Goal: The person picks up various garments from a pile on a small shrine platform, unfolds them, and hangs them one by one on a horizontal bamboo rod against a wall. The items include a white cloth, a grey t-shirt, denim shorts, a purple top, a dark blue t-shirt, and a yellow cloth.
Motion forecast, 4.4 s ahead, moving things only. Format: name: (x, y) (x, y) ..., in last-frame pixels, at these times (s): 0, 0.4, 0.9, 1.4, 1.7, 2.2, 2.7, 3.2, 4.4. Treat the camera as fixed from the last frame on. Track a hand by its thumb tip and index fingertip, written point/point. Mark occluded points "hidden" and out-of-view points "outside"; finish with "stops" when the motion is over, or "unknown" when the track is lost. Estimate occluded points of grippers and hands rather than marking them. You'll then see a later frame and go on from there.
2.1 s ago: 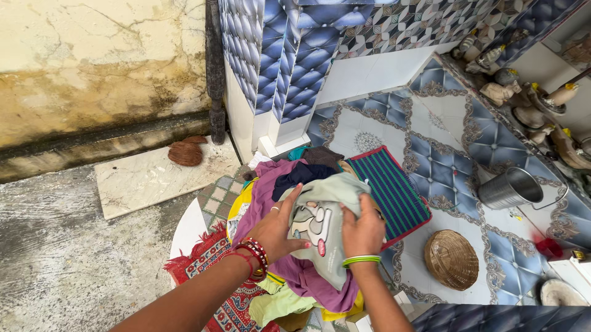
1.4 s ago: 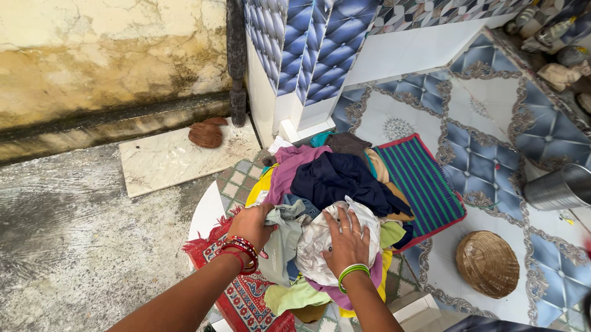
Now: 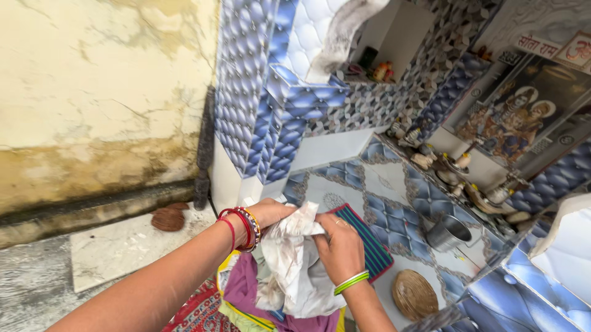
white and grey patterned shirt: (294, 263) (150, 291) outside outside outside outside hidden hidden hidden
left hand: (302, 207)/(301, 221) (154, 232)/(183, 213) outside outside outside unknown
right hand: (316, 233)/(315, 222) (198, 233)/(208, 234) (9, 266)/(33, 252) outside outside outside outside unknown

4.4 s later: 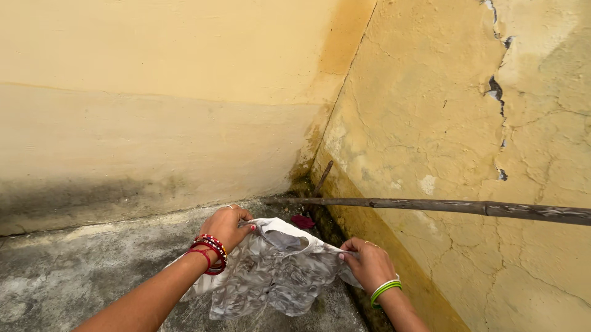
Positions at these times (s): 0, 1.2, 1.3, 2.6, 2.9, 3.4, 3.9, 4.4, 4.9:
white and grey patterned shirt: (272, 267) (318, 159) (321, 157) (315, 214) (313, 216) (325, 221) (325, 221) hidden hidden
left hand: (253, 229)/(250, 224) (301, 135)/(302, 136) (304, 135)/(304, 136) (302, 211)/(307, 209) (303, 216)/(310, 217) (338, 204)/(346, 206) (401, 218)/(411, 223) outside outside
right hand: (343, 256)/(347, 250) (352, 156)/(353, 155) (354, 154)/(355, 154) (320, 223)/(321, 220) (323, 226)/(328, 220) (345, 216)/(358, 209) (398, 233)/(412, 228) outside outside

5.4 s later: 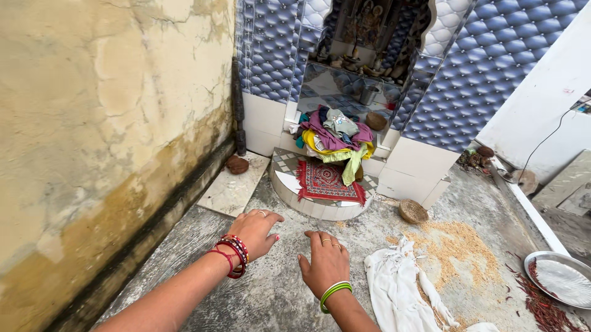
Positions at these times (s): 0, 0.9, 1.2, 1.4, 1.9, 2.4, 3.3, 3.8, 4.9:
grey-green printed t-shirt: (339, 124) (339, 124) (339, 124) (339, 124) (339, 124) (339, 124) (354, 140) (364, 132) (363, 109)
left hand: (276, 237)/(280, 220) (351, 172)/(350, 162) (353, 159)/(353, 151) (360, 151)/(359, 144) (365, 142)/(361, 133) (359, 139)/(351, 131) (346, 143)/(341, 139) (357, 121)/(356, 117) (363, 74)/(371, 69)
right hand: (301, 258)/(309, 233) (364, 182)/(365, 167) (369, 166)/(369, 153) (373, 155)/(373, 146) (378, 143)/(377, 135) (376, 142)/(375, 136) (375, 149)/(373, 142) (377, 135)/(375, 129) (362, 95)/(353, 96)

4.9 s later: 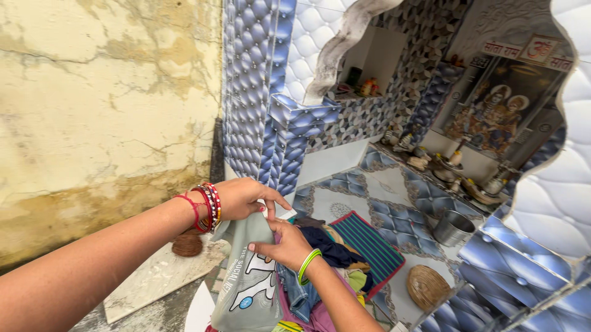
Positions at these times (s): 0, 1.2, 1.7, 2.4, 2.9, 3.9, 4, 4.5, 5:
grey-green printed t-shirt: (249, 277) (217, 241) (149, 249) outside hidden hidden hidden hidden hidden
left hand: (262, 211)/(289, 206) (225, 186)/(224, 182) (92, 195)/(101, 188) outside unknown
right hand: (252, 251)/(254, 239) (244, 232)/(260, 212) (210, 219)/(219, 216) outside outside unknown

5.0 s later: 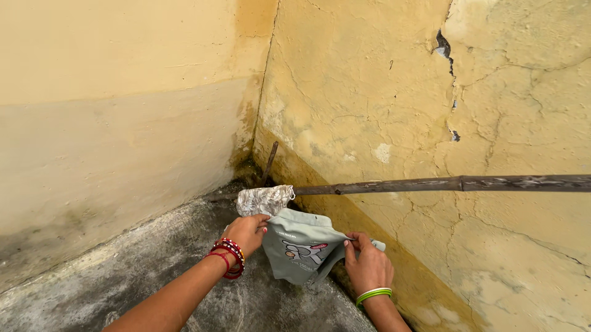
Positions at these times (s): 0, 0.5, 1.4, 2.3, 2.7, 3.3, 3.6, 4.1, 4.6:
grey-green printed t-shirt: (301, 247) (295, 209) (298, 204) (289, 206) (289, 206) hidden hidden hidden hidden
left hand: (263, 229)/(267, 217) (262, 207)/(266, 187) (288, 204)/(292, 186) (329, 214)/(340, 207) (413, 270)/(425, 266) outside outside unknown
right hand: (348, 242)/(351, 238) (323, 212)/(333, 197) (315, 213)/(335, 191) (336, 218)/(344, 208) (418, 292)/(436, 282) outside outside unknown

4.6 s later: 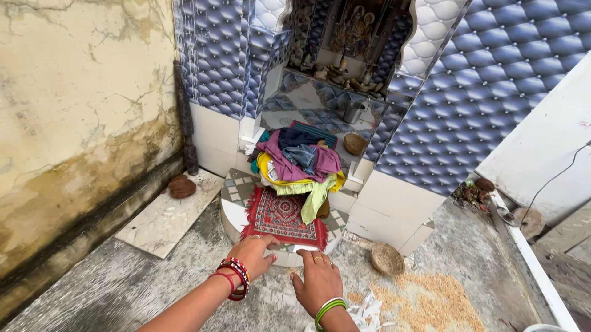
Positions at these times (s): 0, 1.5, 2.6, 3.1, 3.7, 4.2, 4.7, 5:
blue denim shorts: (301, 156) (301, 156) (319, 145) (315, 139) (295, 159) (256, 185) (238, 189) (187, 258)
left hand: (273, 259)/(275, 245) (301, 176)/(296, 171) (298, 166)/(293, 168) (296, 116)/(298, 132) (277, 129)/(280, 117) (216, 147)/(223, 140) (233, 184)/(197, 174) (160, 210)/(136, 197)
right hand: (293, 277)/(300, 253) (321, 179)/(320, 170) (322, 136)/(319, 127) (331, 115)/(327, 103) (314, 128)/(296, 95) (281, 161)/(272, 153) (226, 172)/(205, 142) (196, 206)/(170, 184)

